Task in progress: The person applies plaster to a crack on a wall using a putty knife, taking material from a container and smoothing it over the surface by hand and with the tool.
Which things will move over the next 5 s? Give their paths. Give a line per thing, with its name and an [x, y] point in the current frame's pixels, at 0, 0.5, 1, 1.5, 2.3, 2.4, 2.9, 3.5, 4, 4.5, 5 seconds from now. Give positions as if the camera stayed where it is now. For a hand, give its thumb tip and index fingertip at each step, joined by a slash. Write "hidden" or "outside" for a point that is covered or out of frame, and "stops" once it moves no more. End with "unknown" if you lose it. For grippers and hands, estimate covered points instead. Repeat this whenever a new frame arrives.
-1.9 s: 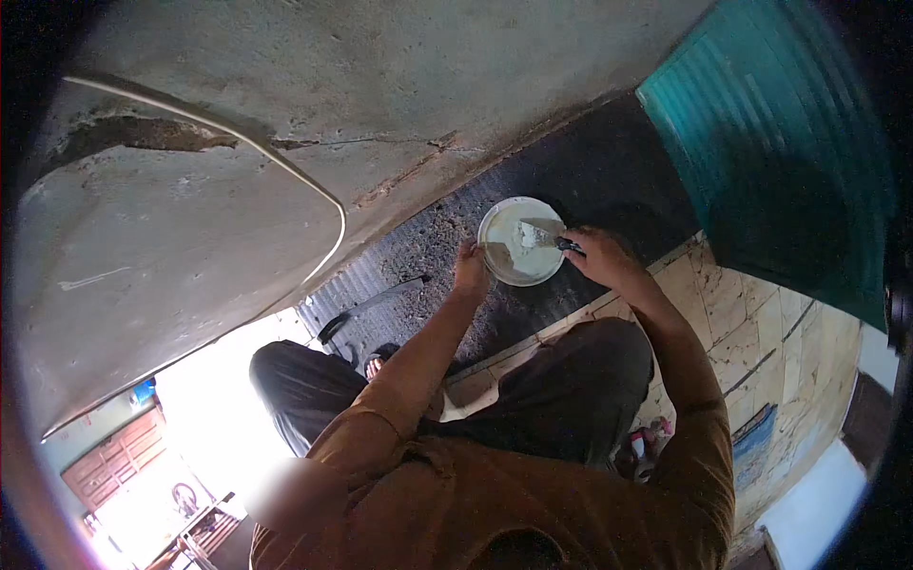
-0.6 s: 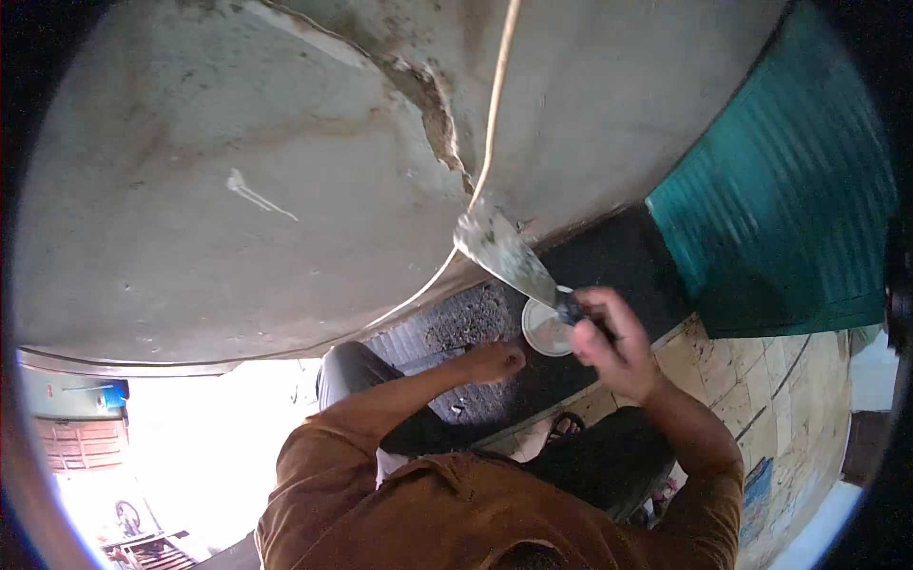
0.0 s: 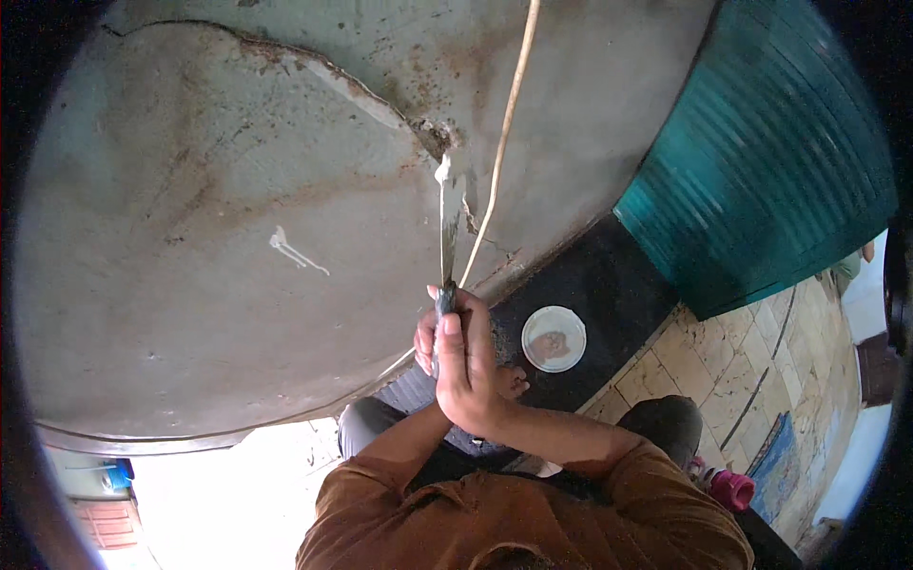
putty knife with black handle: [448, 264] [415, 228] [396, 241] [417, 242] [437, 260] [458, 250] [440, 230] [428, 219] [435, 231] [411, 234] [410, 275]
right hand: [436, 323]/[426, 301] [395, 283]/[393, 260] [375, 291]/[372, 277] [399, 298]/[398, 278] [417, 324]/[432, 301] [436, 319]/[446, 292] [420, 282]/[450, 231] [404, 277]/[433, 227] [413, 289]/[444, 239] [392, 294]/[422, 241] [391, 332]/[419, 281]

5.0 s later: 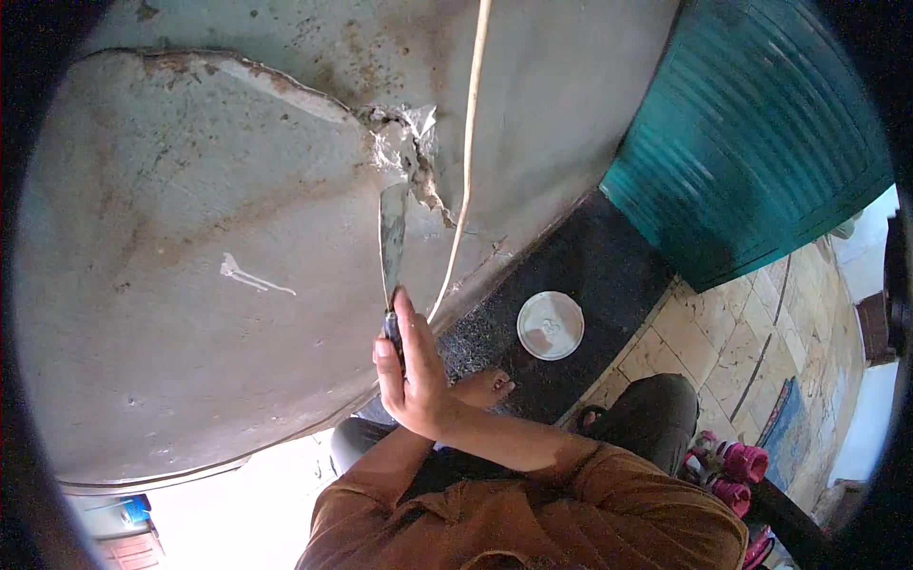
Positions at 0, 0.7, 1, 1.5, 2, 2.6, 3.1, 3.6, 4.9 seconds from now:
putty knife with black handle: [391, 278] [471, 310] [623, 278] [604, 312] [586, 300] [606, 269] [610, 250] [616, 261] [578, 324]
round white lid holding plaster: [549, 325] [549, 325] [549, 325] [549, 325] [552, 322] [555, 309] [534, 319] [530, 323] [524, 327]
left hand: [513, 390]/[504, 388] [519, 365]/[515, 368] [508, 350]/[500, 348] [515, 340]/[513, 342] [514, 339]/[509, 340] [514, 334]/[513, 337] [484, 341]/[490, 327] [462, 333]/[477, 321] [469, 325]/[488, 319]
right hand: [378, 342]/[401, 284] [482, 387]/[477, 329] [642, 313]/[635, 278] [605, 334]/[614, 329] [578, 324]/[588, 323] [596, 301]/[607, 303] [596, 302]/[618, 299] [627, 291]/[634, 297] [609, 335]/[611, 315]

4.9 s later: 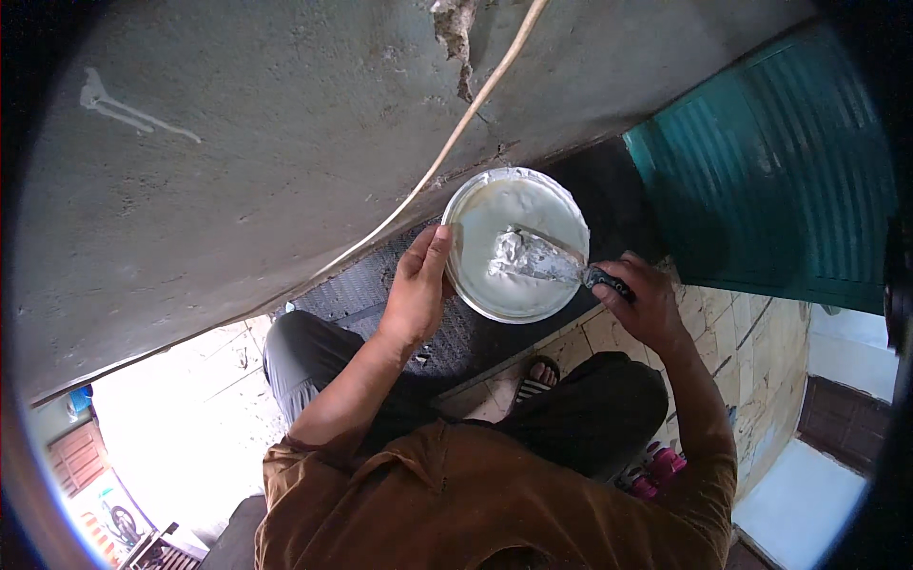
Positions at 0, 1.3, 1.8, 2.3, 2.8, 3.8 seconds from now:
putty knife with black handle: [565, 266] [600, 216] [596, 154] [534, 168] [475, 126] [334, 76]
round white lid holding plaster: [515, 245] [514, 261] [512, 259] [524, 264] [534, 307] [509, 349]
left hand: [441, 227]/[464, 227] [436, 233]/[461, 229] [436, 234]/[460, 231] [461, 237]/[480, 238] [468, 266]/[483, 259] [459, 288]/[473, 293]
right hand: [596, 291]/[604, 270] [631, 257]/[637, 235] [636, 218]/[634, 220] [558, 272]/[560, 235] [452, 238]/[487, 186] [213, 175]/[343, 93]

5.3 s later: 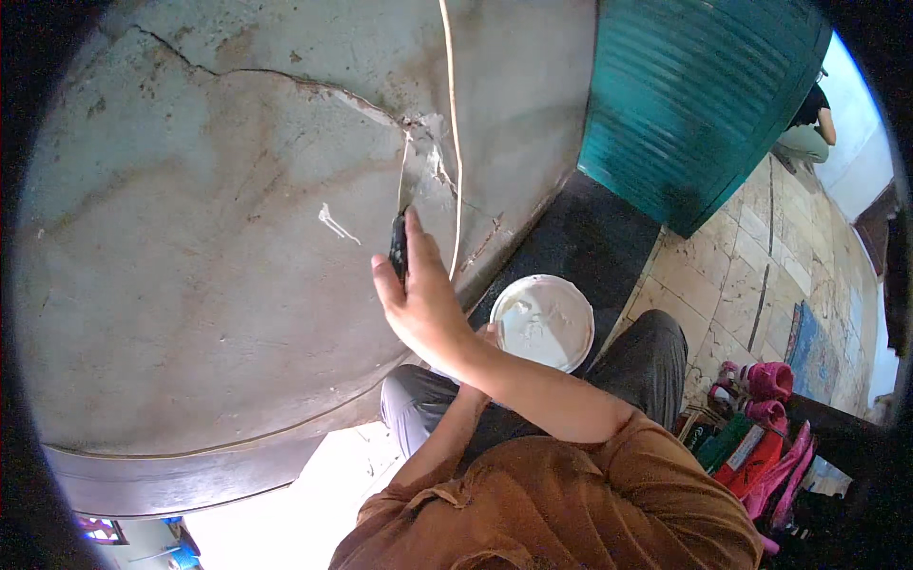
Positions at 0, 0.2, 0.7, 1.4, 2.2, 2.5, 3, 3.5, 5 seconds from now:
putty knife with black handle: [404, 207] [402, 218] [411, 228] [537, 263] [584, 301] [582, 290] [543, 278] [594, 287] [576, 290]
round white lid holding plaster: [542, 325] [536, 327] [540, 328] [529, 319] [528, 310] [528, 310] [535, 318] [533, 303] [536, 315]
left hand: [487, 323]/[498, 322] [486, 322]/[493, 326] [487, 324]/[496, 327] [477, 320]/[490, 316] [473, 305]/[486, 302] [474, 300]/[490, 299] [487, 302]/[502, 304] [479, 294]/[495, 291] [483, 300]/[498, 301]
right hand: [375, 265]/[412, 212] [382, 275]/[418, 221] [388, 279]/[422, 233] [559, 305]/[552, 287] [608, 295]/[606, 302] [607, 278]/[606, 285] [562, 272]/[563, 260] [614, 278]/[618, 283] [595, 276]/[605, 277]

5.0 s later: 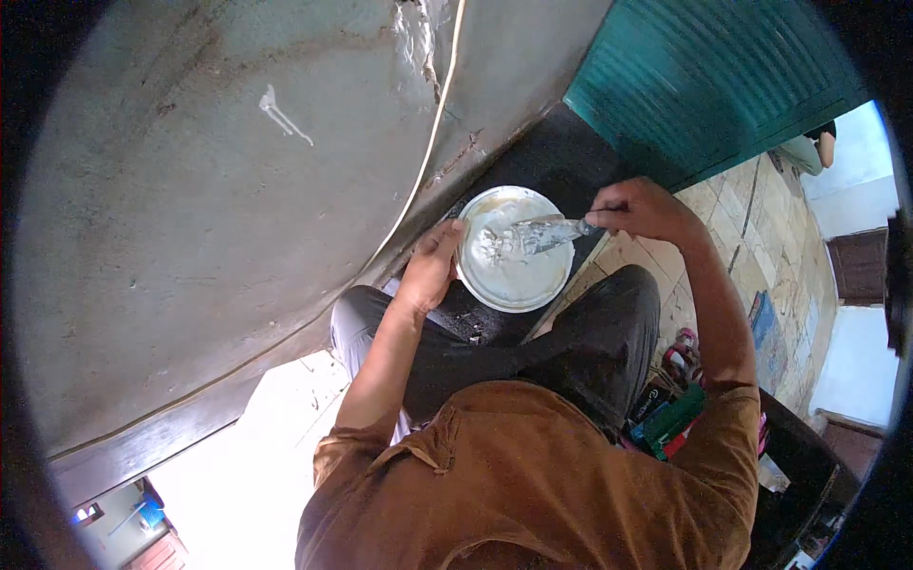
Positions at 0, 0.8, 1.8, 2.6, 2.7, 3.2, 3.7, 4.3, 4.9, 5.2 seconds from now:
putty knife with black handle: [565, 229] [548, 225] [559, 196] [527, 30] [521, 32] [460, 70] [413, 82] [396, 75] [398, 81] [403, 127]
round white lid holding plaster: [514, 249] [509, 252] [503, 231] [497, 235] [499, 237] [493, 253] [499, 263] [483, 271] stops
left hand: [456, 224]/[471, 228] [454, 226]/[471, 231] [429, 209]/[452, 211] [431, 216]/[454, 218] [432, 218]/[455, 219] [437, 228]/[458, 229] [435, 246]/[449, 242] [420, 262]/[433, 254] stops
right hand: [591, 219]/[599, 222] [564, 225]/[574, 215] [583, 202]/[582, 194] [563, 57]/[590, 55] [554, 66]/[583, 62] [467, 134]/[487, 96] [382, 158]/[428, 89] [368, 156]/[409, 80] [370, 156]/[402, 91] [382, 180]/[410, 124]

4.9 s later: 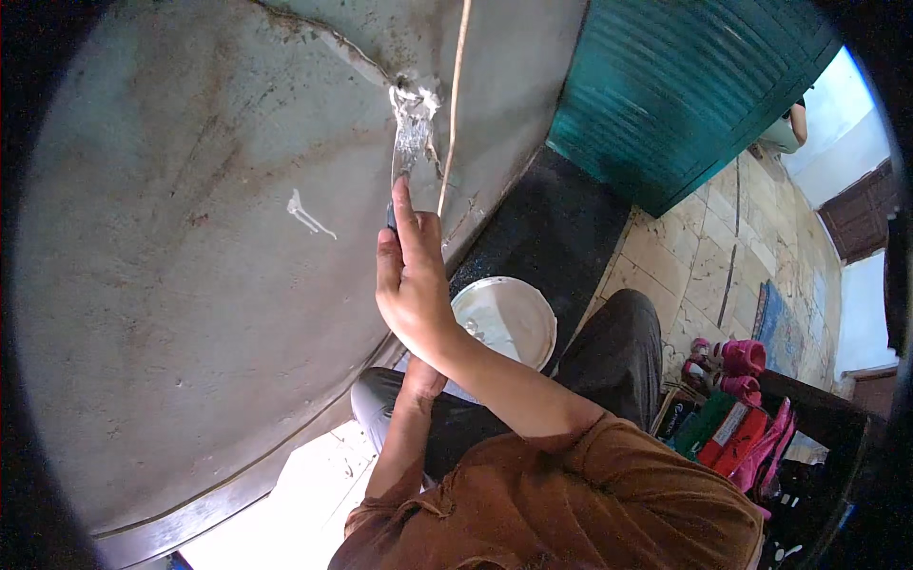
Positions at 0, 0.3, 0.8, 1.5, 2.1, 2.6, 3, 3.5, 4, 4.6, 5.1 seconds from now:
putty knife with black handle: [404, 168] [414, 212] [377, 167] [398, 177] [425, 207] [438, 192] [435, 231] [407, 220] [397, 215] [397, 224] [411, 236]
left hand: [444, 328]/[453, 317] [446, 324]/[453, 317] [451, 338]/[453, 325] [454, 333]/[463, 321] [455, 323]/[466, 318] [456, 322]/[469, 317] [455, 322]/[467, 320] [463, 331]/[467, 324] [460, 326]/[462, 321] [464, 319]/[465, 318] [465, 319]/[465, 318]
right hand: [387, 241]/[410, 179] [402, 262]/[421, 209] [366, 237]/[397, 167] [392, 251]/[409, 186] [422, 265]/[428, 211] [454, 217]/[440, 189] [448, 243]/[431, 221] [411, 227]/[400, 213] [400, 226]/[388, 214] [405, 233]/[386, 240] [415, 242]/[398, 251]

